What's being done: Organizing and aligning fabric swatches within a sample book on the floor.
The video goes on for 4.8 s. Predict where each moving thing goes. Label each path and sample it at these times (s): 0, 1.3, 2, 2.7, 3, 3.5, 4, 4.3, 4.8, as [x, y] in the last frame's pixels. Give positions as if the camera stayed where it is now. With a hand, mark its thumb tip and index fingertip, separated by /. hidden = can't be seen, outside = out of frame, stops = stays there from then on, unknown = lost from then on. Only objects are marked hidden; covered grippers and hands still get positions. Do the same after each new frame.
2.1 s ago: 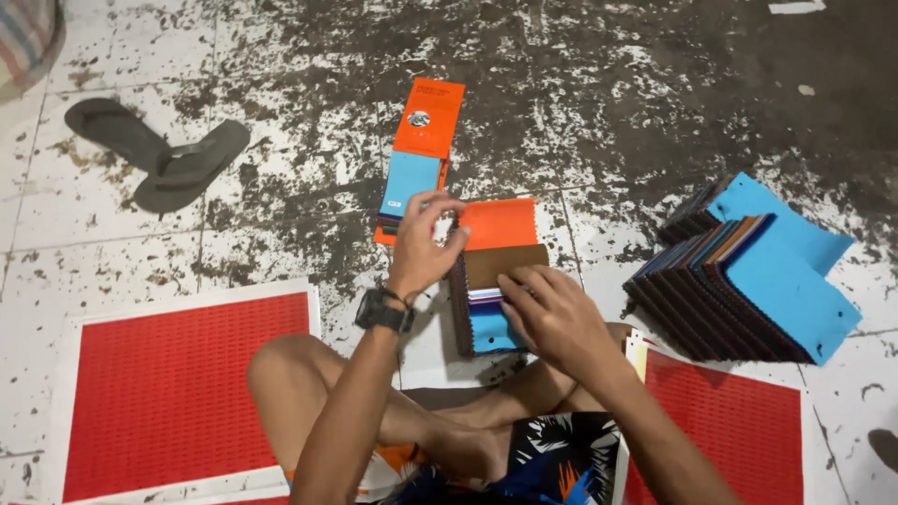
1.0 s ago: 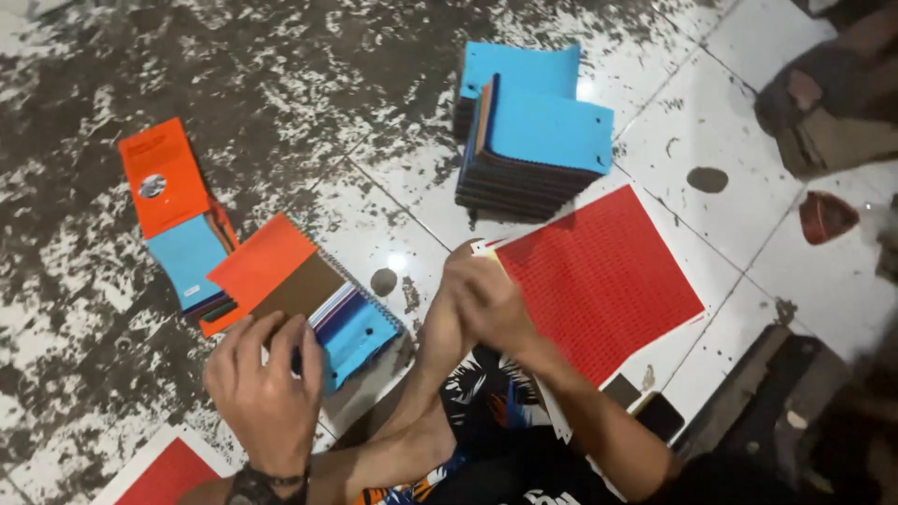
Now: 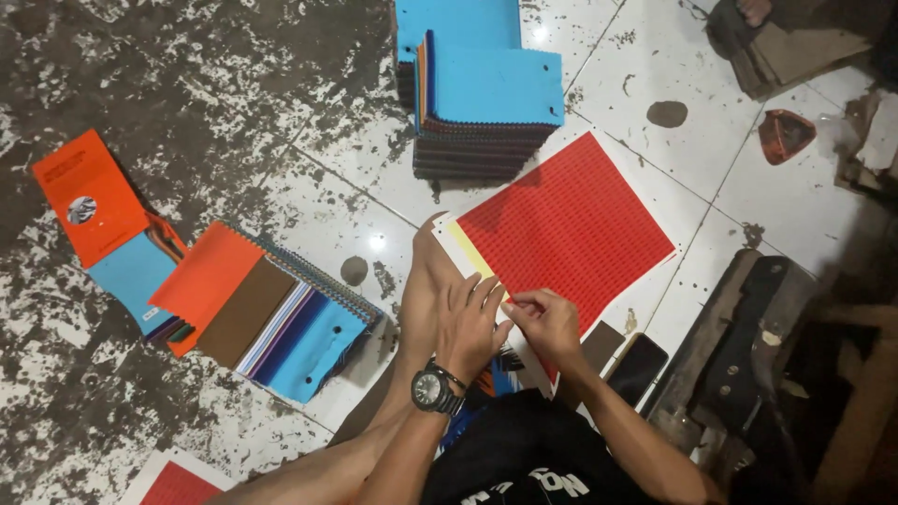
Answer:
left hand: [509, 321]/[503, 288] [517, 312]/[510, 301] [508, 324]/[497, 282] [506, 335]/[499, 290] [503, 338]/[500, 289] [502, 344]/[502, 289] [502, 325]/[489, 279] [499, 316]/[490, 276] [507, 316]/[500, 272]
right hand: [505, 310]/[511, 295] [521, 314]/[512, 273] [500, 321]/[514, 304] [501, 319]/[511, 307] [498, 323]/[508, 308] [499, 321]/[506, 315] [515, 310]/[523, 297] [512, 316]/[511, 303] [518, 321]/[504, 284]

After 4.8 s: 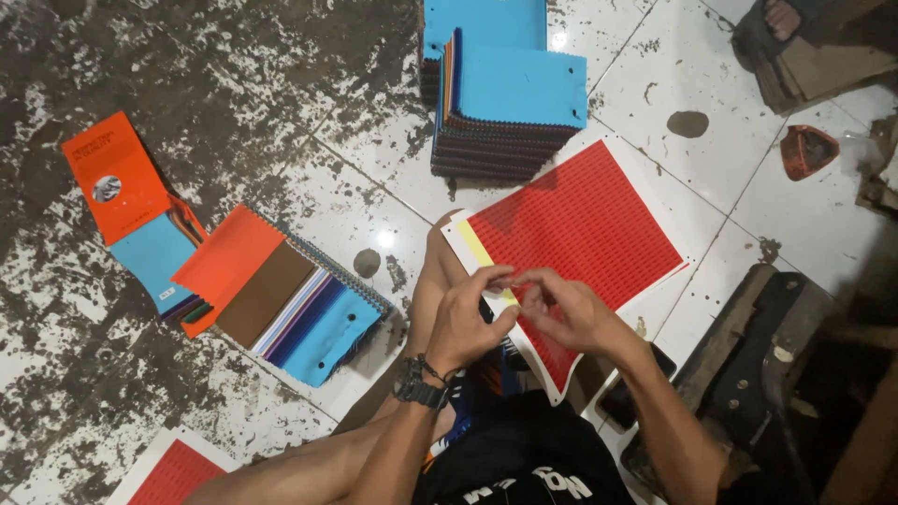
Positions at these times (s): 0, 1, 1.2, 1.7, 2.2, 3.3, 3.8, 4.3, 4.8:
left hand: [518, 314]/[513, 270] [509, 309]/[509, 266] [515, 335]/[523, 277] [521, 331]/[523, 272] [515, 317]/[494, 262] [516, 308]/[474, 259] [515, 310]/[468, 258] [502, 289]/[447, 247] [500, 297]/[449, 248]
right hand: [528, 320]/[516, 283] [523, 328]/[531, 313] [514, 323]/[524, 312] [516, 321]/[521, 315] [535, 322]/[539, 307] [523, 295]/[522, 283] [526, 302]/[526, 295] [558, 283]/[541, 262] [530, 306]/[535, 295]

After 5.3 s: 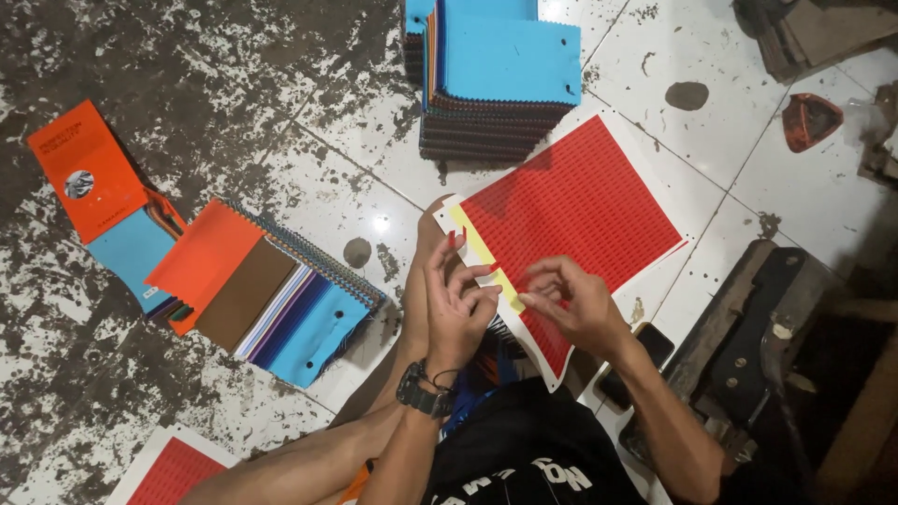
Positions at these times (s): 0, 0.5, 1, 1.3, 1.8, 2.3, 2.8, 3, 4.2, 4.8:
left hand: [496, 296]/[450, 239] [514, 307]/[463, 240] [512, 302]/[510, 253] [518, 325]/[516, 263] [517, 324]/[506, 261] [516, 309]/[473, 251] [413, 308]/[404, 244] [398, 303]/[395, 242] [420, 315]/[406, 257] [249, 407]/[251, 364]
right hand: [523, 300]/[527, 270] [518, 301]/[516, 280] [533, 316]/[530, 304] [515, 321]/[524, 305] [511, 322]/[519, 310] [528, 317]/[539, 303] [491, 309]/[498, 292] [492, 310]/[494, 292] [422, 324]/[387, 311] [339, 322]/[337, 306]

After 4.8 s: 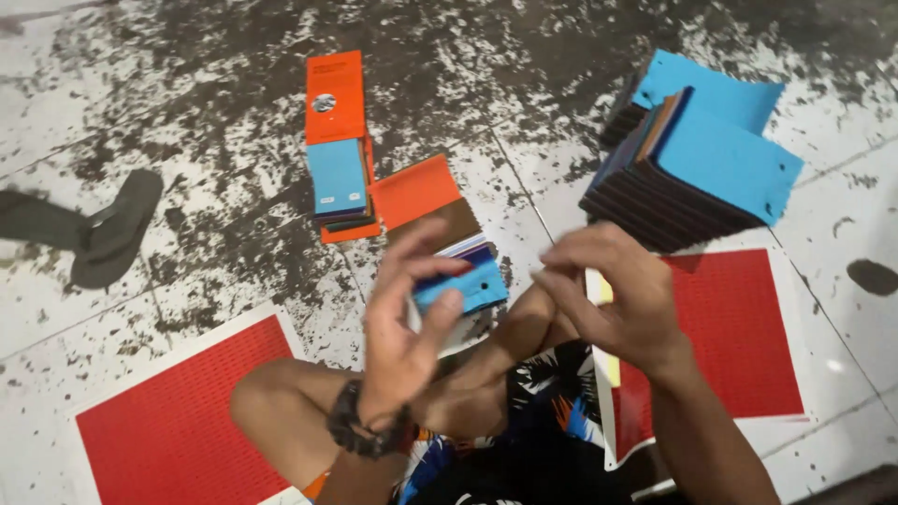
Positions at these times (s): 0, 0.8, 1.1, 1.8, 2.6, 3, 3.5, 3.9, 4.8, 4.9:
small red sticker: hidden [390, 220] [387, 213] [388, 215] [381, 191] [383, 189] [383, 187] [382, 187] hidden hidden
left hand: [456, 294]/[462, 269] [374, 226]/[381, 224] [370, 220]/[379, 221] [373, 217]/[379, 223] [368, 223]/[375, 208] [369, 222]/[376, 209] [370, 223]/[382, 204] [372, 228]/[382, 201] [354, 216]/[375, 197] [346, 212]/[362, 184]
right hand: [537, 274]/[548, 260] [395, 219]/[393, 216] [389, 212]/[390, 207] [391, 221]/[392, 215] [394, 192]/[394, 191] [398, 194]/[402, 192] [398, 193]/[402, 190] [400, 182]/[391, 176] [404, 193]/[413, 192] [398, 187]/[408, 188]

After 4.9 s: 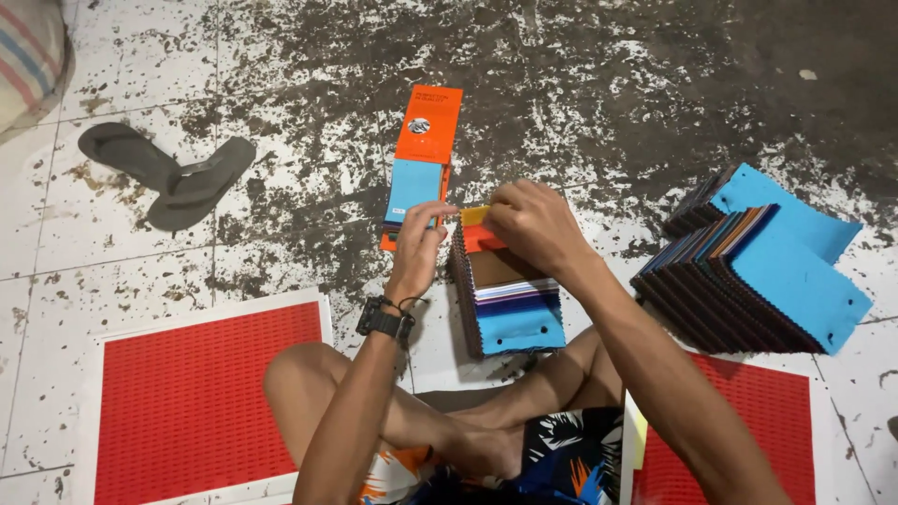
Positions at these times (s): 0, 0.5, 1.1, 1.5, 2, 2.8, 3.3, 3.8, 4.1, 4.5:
small red sticker: hidden hidden [481, 248] [478, 217] [470, 217] [471, 215] [471, 216] hidden hidden hidden
left hand: [439, 228]/[457, 207] [464, 228]/[465, 195] [480, 232]/[472, 198] [461, 232]/[457, 221] [460, 228]/[457, 221] [461, 234]/[469, 225] [452, 236]/[447, 212] [448, 241]/[460, 219] [435, 239]/[443, 204] [447, 233]/[457, 204]
right hand: [488, 219]/[496, 222] [493, 273]/[490, 263] [490, 252]/[487, 248] [488, 227]/[485, 225] [481, 227]/[476, 229] [480, 220]/[487, 211] [489, 213]/[500, 215] [499, 240]/[505, 241] [500, 269]/[498, 267] [492, 242]/[489, 240]

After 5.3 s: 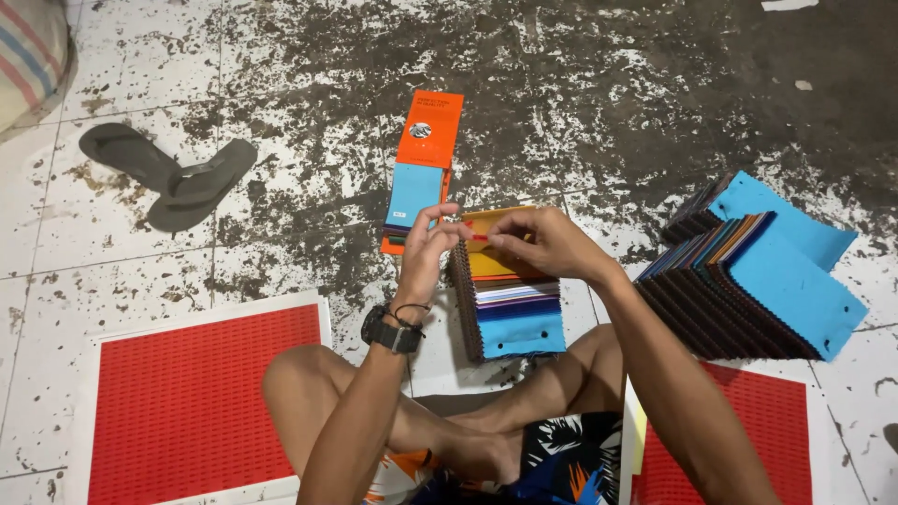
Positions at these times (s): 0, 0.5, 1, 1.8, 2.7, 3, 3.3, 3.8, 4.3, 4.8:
small red sticker: [467, 223] hidden hidden hidden [476, 236] [479, 237] [476, 221] stops
left hand: [450, 235]/[458, 208] [466, 236]/[459, 218] [465, 236]/[468, 233] [455, 236]/[463, 219] [443, 221]/[451, 195] [451, 222]/[459, 198] [449, 233]/[453, 218] [459, 233]/[464, 213] [477, 225]/[466, 217] [463, 227]/[453, 213]
right hand: [493, 242]/[490, 241] [484, 230]/[484, 236] [485, 234]/[487, 235] [494, 226]/[502, 220] [492, 242]/[487, 240] [491, 241]/[490, 243] [484, 226]/[484, 231] [486, 232]/[485, 236] [492, 228]/[495, 219] [497, 231]/[503, 218]

